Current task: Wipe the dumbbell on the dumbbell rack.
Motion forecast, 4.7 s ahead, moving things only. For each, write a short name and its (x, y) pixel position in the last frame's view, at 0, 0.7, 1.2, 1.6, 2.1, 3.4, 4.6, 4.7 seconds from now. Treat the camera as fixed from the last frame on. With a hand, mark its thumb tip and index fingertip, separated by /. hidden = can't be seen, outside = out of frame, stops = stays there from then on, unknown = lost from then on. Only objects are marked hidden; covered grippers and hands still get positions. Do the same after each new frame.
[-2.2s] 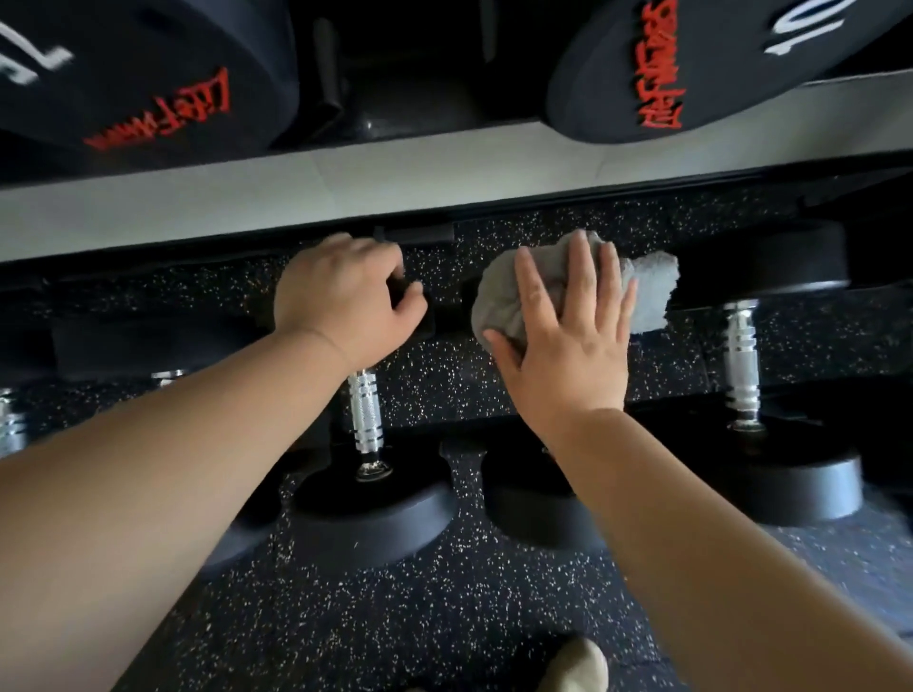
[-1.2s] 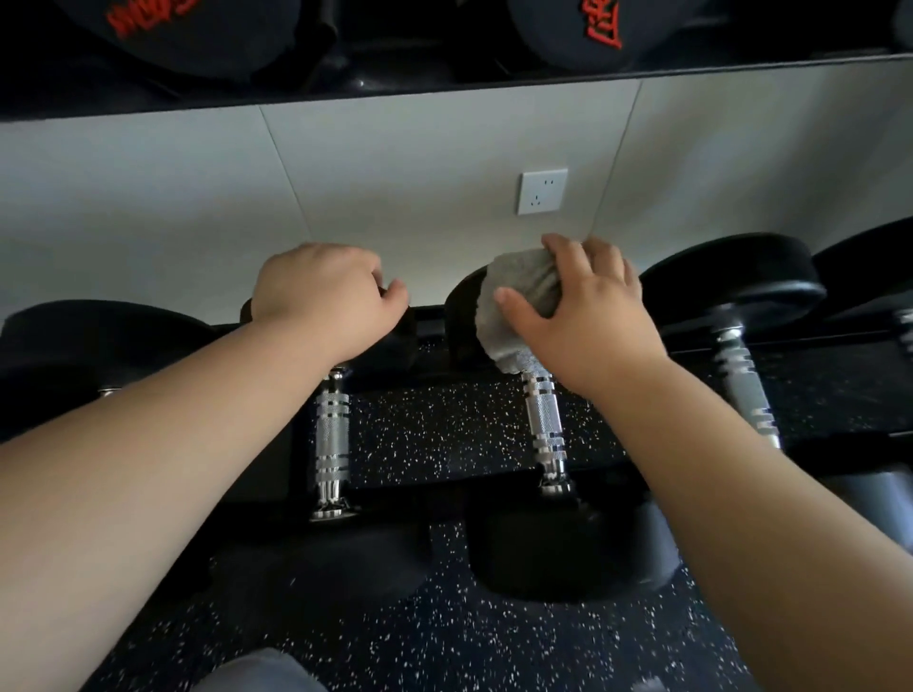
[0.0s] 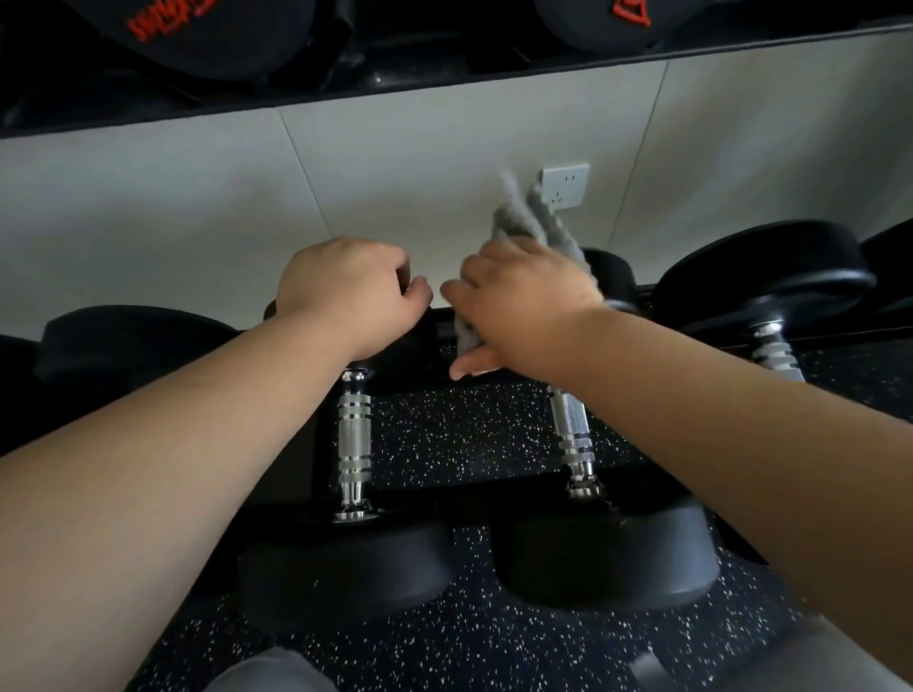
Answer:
gray cleaning cloth: (525, 250) (503, 312) (565, 299) (589, 305) (563, 388) (567, 450) (583, 542) (594, 549)
right hand: (450, 370)/(462, 296) (491, 354)/(480, 277) (533, 340)/(589, 229) (590, 330)/(644, 295) (529, 400)/(559, 416) (540, 431)/(570, 440) (595, 547)/(587, 519) (604, 529)/(604, 496)

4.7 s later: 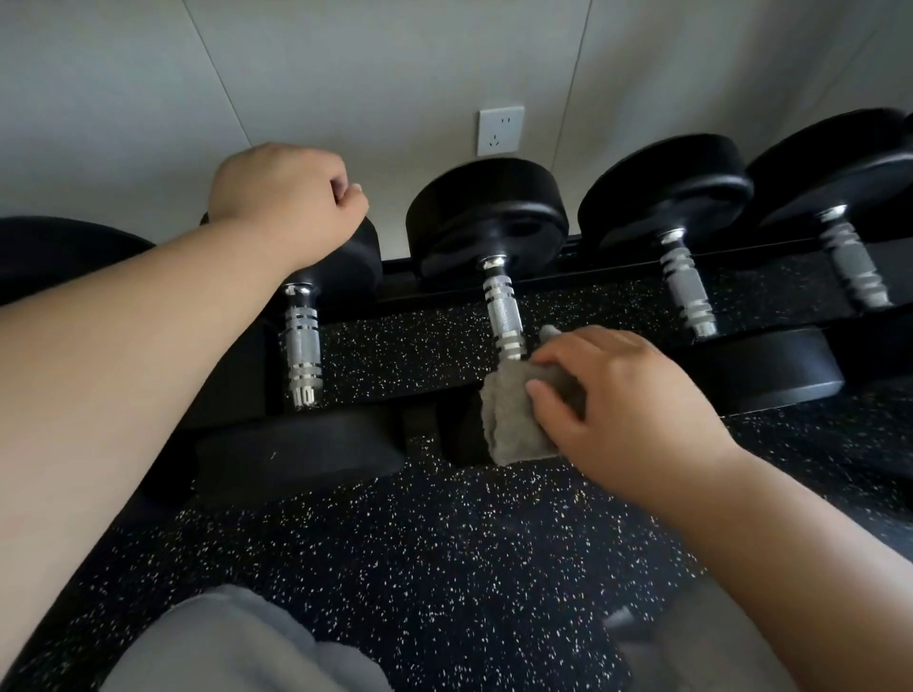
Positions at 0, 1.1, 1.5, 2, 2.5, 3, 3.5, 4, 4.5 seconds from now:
gray cleaning cloth: (524, 407) (590, 380) (554, 393) (451, 393) (452, 438) (455, 437) (280, 469) (318, 446) (354, 450)
left hand: (350, 179)/(329, 195) (349, 184)/(331, 196) (349, 185)/(332, 198) (352, 183)/(337, 188) (207, 468)/(213, 409) (187, 475)/(171, 436) (165, 449)/(153, 423) (157, 452)/(152, 433) (149, 454)/(155, 434)
right hand: (529, 384)/(532, 367) (577, 371)/(590, 356) (508, 436)/(541, 340) (415, 480)/(442, 397) (437, 434)/(471, 388) (448, 425)/(486, 408) (263, 429)/(273, 396) (306, 424)/(327, 379) (356, 431)/(380, 383)

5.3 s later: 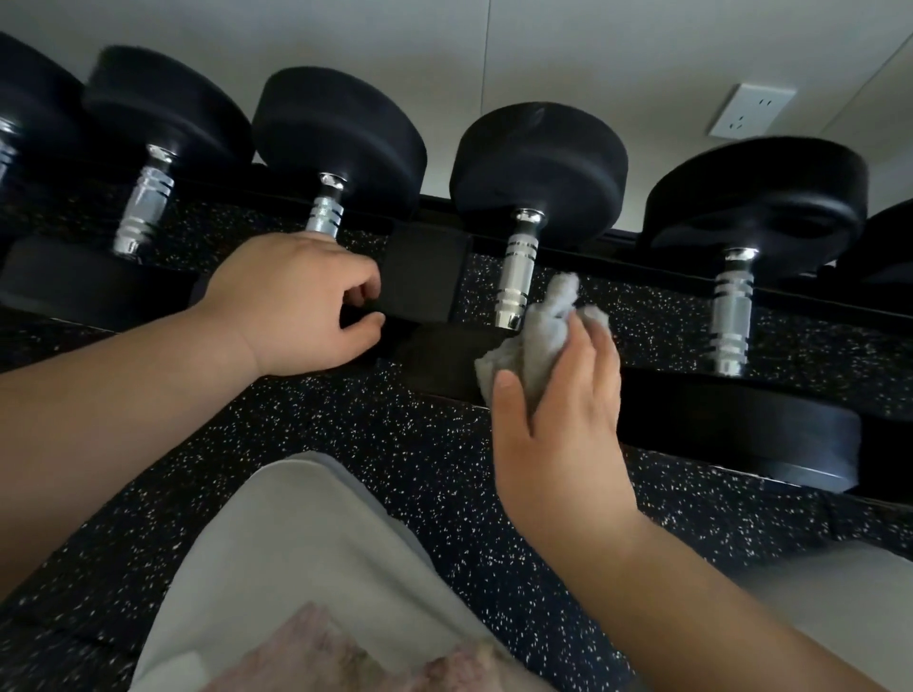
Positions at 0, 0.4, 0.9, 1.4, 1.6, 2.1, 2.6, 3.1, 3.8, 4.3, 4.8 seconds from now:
gray cleaning cloth: (542, 345) (477, 360) (430, 348) (421, 353) (507, 329) (529, 331) (512, 293) (501, 287) (675, 151) (473, 147) (465, 133)
left hand: (388, 316)/(378, 298) (375, 304)/(361, 298) (364, 294)/(357, 294) (368, 302)/(358, 300) (371, 303)/(355, 302) (371, 306)/(360, 304) (376, 307)/(362, 305) (374, 304)/(358, 303) (377, 307)/(359, 304) (371, 305)/(350, 307) (371, 305)/(348, 309)
right hand: (506, 373)/(549, 322) (474, 351)/(483, 314) (404, 367)/(442, 328) (370, 358)/(419, 323) (475, 328)/(511, 333) (505, 323)/(528, 334) (486, 325)/(501, 330) (485, 293)/(492, 307) (672, 118)/(660, 140) (474, 150)/(496, 101) (454, 141)/(490, 117)

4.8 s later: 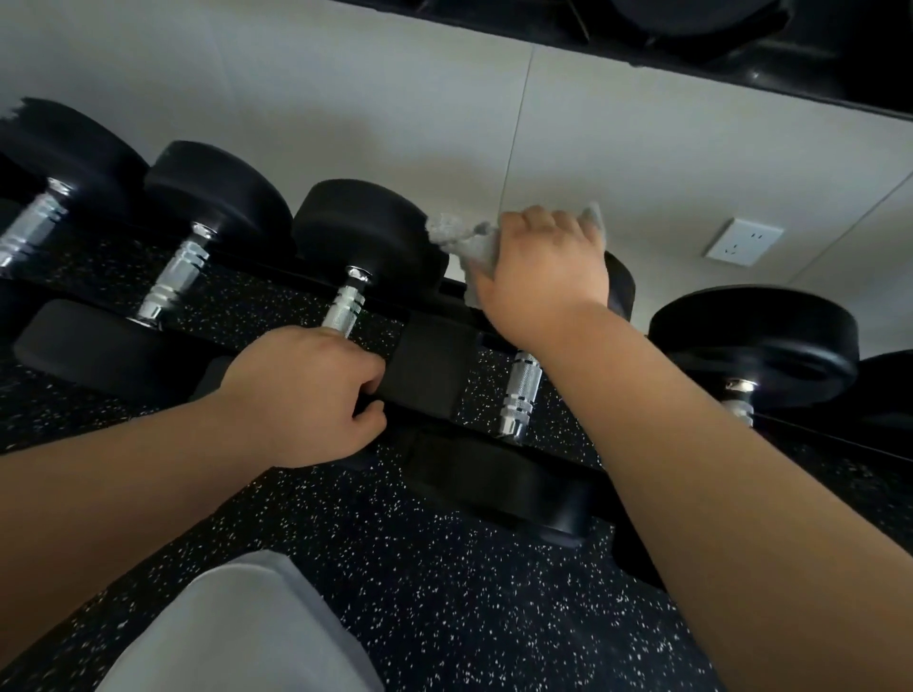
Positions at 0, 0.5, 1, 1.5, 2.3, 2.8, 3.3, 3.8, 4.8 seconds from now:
gray cleaning cloth: (488, 250) (477, 254) (489, 274) (555, 280) (547, 288) (533, 277) (551, 284) (532, 285) (451, 250)
left hand: (381, 401)/(357, 400) (384, 401)/(360, 399) (384, 398)/(358, 398) (385, 398)/(358, 395) (384, 401)/(360, 397) (384, 399)/(358, 396) (383, 400)/(357, 398) (382, 398)/(355, 399) (361, 374)/(354, 381)
right hand: (477, 257)/(511, 238) (452, 268)/(500, 247) (479, 298)/(509, 243) (546, 324)/(570, 243) (545, 312)/(613, 229) (528, 279)/(594, 210) (542, 307)/(609, 237) (531, 287)/(577, 235) (433, 210)/(459, 210)

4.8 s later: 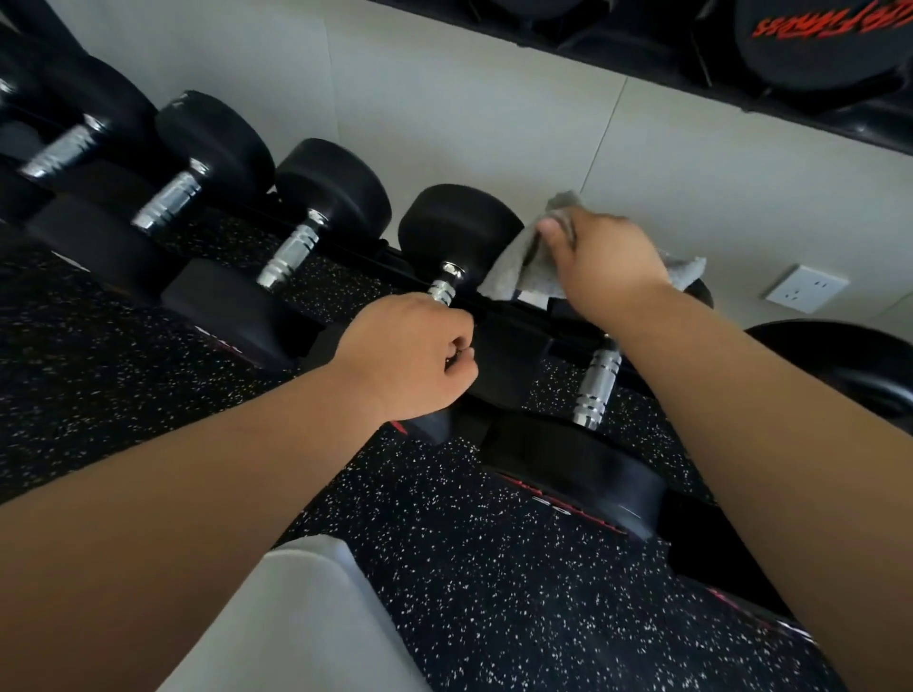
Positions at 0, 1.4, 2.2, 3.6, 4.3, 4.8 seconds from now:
gray cleaning cloth: (549, 257) (360, 356) (331, 345) (427, 367) (444, 354) (447, 404)
left hand: (468, 352)/(454, 360) (294, 275)/(287, 276) (292, 266)/(281, 275) (287, 272)/(259, 284) (288, 305)/(283, 302) (283, 308)/(280, 302)
right hand: (544, 219)/(559, 223) (359, 366)/(378, 324) (312, 373)/(345, 322) (419, 363)/(452, 368) (389, 350)/(427, 359) (444, 392)/(450, 409)

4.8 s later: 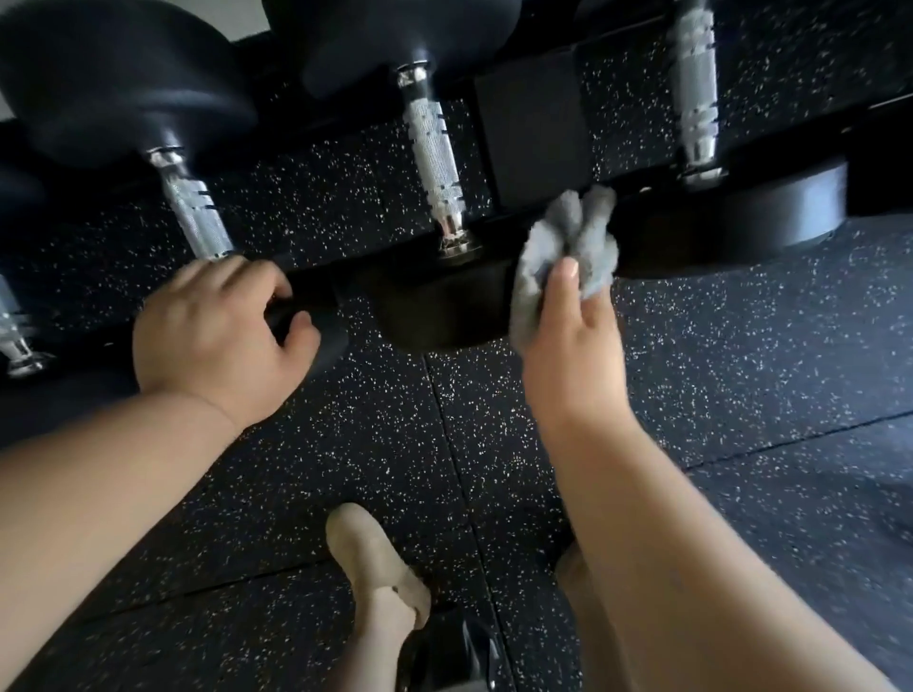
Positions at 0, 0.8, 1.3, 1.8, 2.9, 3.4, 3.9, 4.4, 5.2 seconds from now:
gray cleaning cloth: (564, 264) (497, 309) (432, 314) (509, 285) (445, 172) (430, 174) outside outside (346, 30)
left hand: (299, 314)/(280, 306) (301, 312)/(283, 304) (297, 311)/(279, 305) (294, 314)/(277, 311) (295, 321)/(274, 318) (296, 323)/(275, 320) (287, 327)/(272, 324) stops
right hand: (565, 262)/(557, 259) (521, 302)/(514, 270) (385, 303)/(390, 316) (465, 239)/(579, 244) (415, 215)/(461, 210) (408, 130)/(451, 183) outside outside (364, 58)/outside

